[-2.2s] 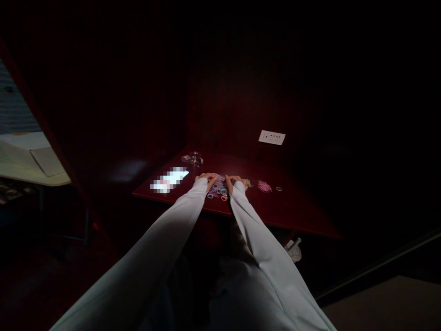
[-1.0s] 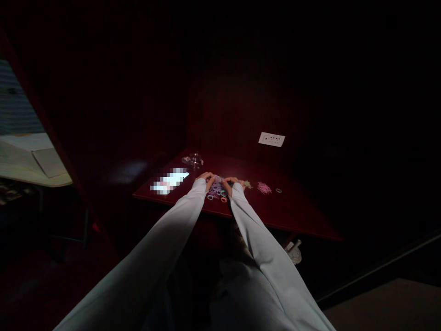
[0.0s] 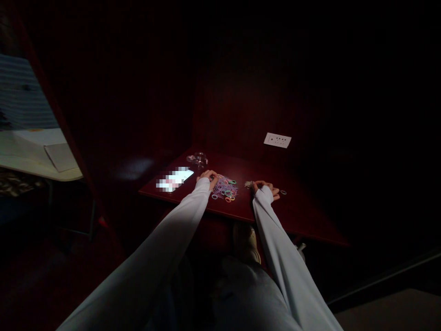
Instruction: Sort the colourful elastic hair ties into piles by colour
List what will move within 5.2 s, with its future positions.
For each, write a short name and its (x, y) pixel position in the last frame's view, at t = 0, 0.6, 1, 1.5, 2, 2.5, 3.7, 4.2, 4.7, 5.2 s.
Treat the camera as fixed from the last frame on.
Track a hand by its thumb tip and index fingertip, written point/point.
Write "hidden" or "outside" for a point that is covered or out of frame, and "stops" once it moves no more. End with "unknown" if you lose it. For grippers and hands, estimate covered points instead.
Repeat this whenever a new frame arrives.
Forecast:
left hand: (215, 177)/(217, 179) (206, 168)/(213, 174) (218, 180)/(218, 182) (219, 182)/(220, 183) (220, 178)/(221, 181) (219, 179)/(222, 183) (209, 168)/(215, 178) stops
right hand: (255, 180)/(254, 185) (230, 182)/(230, 184) (227, 182)/(227, 185) (227, 183)/(227, 186) (226, 182)/(225, 185) (225, 181)/(225, 184) (250, 177)/(247, 181) (224, 182)/(222, 184) (219, 186)/(217, 188) (215, 180)/(215, 183)

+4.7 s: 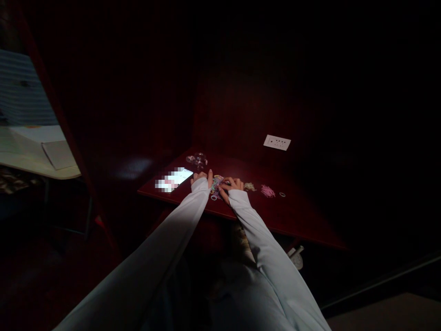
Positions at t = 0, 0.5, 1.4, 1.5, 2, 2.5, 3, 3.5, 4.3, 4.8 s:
pink hair tie: hidden hidden (232, 179) (241, 177) hidden hidden hidden hidden hidden hidden
left hand: (212, 171)/(214, 178) (210, 172)/(211, 179) (210, 171)/(213, 185) (211, 173)/(213, 185) (214, 180)/(214, 183) (209, 180)/(216, 181) (209, 181)/(215, 184) (213, 180)/(216, 183) (208, 178)/(212, 182) (213, 180)/(217, 181)
right hand: (218, 187)/(216, 189) (214, 181)/(214, 184) (232, 175)/(232, 181) (242, 175)/(241, 181) (255, 183)/(255, 188) (242, 180)/(239, 181) (226, 182)/(223, 188) (233, 179)/(229, 186) (231, 180)/(226, 186) (234, 179)/(228, 187)

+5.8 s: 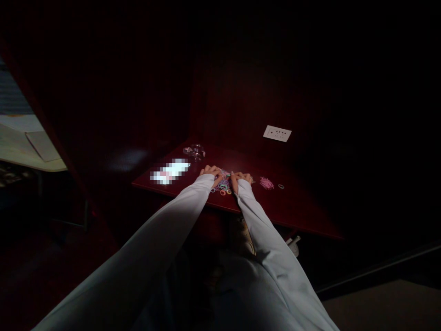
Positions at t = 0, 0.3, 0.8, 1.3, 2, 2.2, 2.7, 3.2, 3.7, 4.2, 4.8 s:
left hand: (222, 176)/(221, 179) (220, 175)/(220, 178) (219, 172)/(221, 175) (220, 173)/(221, 176) (216, 170)/(218, 172) (216, 169)/(218, 172) (210, 164)/(214, 166) (220, 180)/(220, 174) (212, 173)/(218, 172) (216, 176)/(218, 173) (206, 162)/(213, 167)
right hand: (230, 173)/(226, 180) (229, 172)/(226, 179) (227, 172)/(226, 177) (226, 173)/(225, 177) (254, 173)/(254, 177) (253, 173)/(254, 177) (231, 176)/(230, 182) (230, 175)/(225, 181) (233, 172)/(225, 181) (238, 170)/(229, 182) (235, 172)/(226, 182)

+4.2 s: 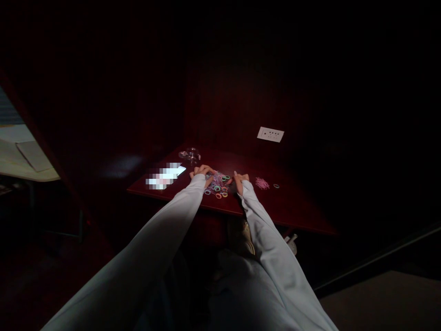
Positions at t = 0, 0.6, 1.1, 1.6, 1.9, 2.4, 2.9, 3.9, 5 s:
pink hair tie: hidden hidden hidden hidden hidden hidden hidden (226, 181) (239, 174)
left hand: (212, 178)/(215, 176) (202, 166)/(209, 170) (210, 164)/(213, 171) (202, 157)/(213, 166) (206, 159)/(215, 172) (215, 170)/(218, 178) (218, 176)/(218, 179) stops
right hand: (234, 172)/(225, 184) (231, 174)/(223, 184) (234, 172)/(230, 176) (240, 172)/(236, 174) (233, 182)/(233, 183) (232, 182)/(231, 185) (234, 182)/(233, 184) (227, 181)/(228, 184) (236, 172)/(234, 178)

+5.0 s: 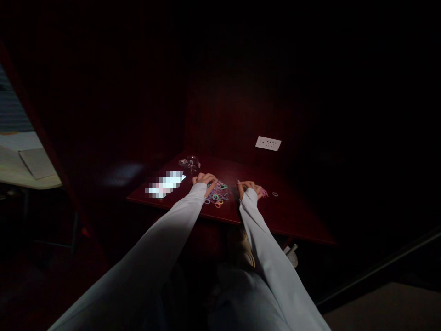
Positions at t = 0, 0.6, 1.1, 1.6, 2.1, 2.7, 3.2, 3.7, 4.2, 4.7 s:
bunch of mixed-colour hair ties: (218, 193) (218, 193) (218, 193) (211, 193) (215, 188) stops
left hand: (217, 182)/(218, 184) (206, 173)/(211, 179) (210, 174)/(218, 178) (206, 167)/(215, 172) unknown
right hand: (235, 180)/(233, 186) (253, 182)/(249, 186) (226, 188)/(225, 190) (206, 195)/(204, 186) (219, 183)/(220, 183) (221, 182)/(222, 182) (228, 179)/(224, 177) (207, 192)/(208, 187) (214, 187)/(213, 189) (217, 185)/(217, 184)

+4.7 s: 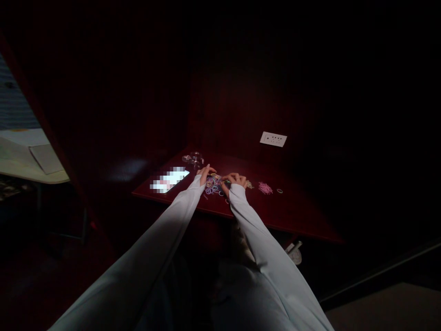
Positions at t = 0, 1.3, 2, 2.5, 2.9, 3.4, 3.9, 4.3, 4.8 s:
pink hair tie: hidden hidden hidden hidden hidden hidden (223, 178) (257, 178) hidden
left hand: (208, 163)/(215, 173) (208, 170)/(214, 176) (218, 173)/(216, 179) (213, 174)/(214, 177) (212, 174)/(215, 176) (212, 175)/(215, 176) (214, 176)/(216, 179) (213, 176)/(216, 178) (206, 168)/(211, 172)
right hand: (221, 182)/(220, 180) (218, 175)/(217, 178) (219, 175)/(218, 179) (222, 177)/(222, 181) (216, 184)/(218, 185) (216, 184)/(217, 187) (224, 176)/(225, 182) (256, 175)/(254, 180) (246, 175)/(245, 177)

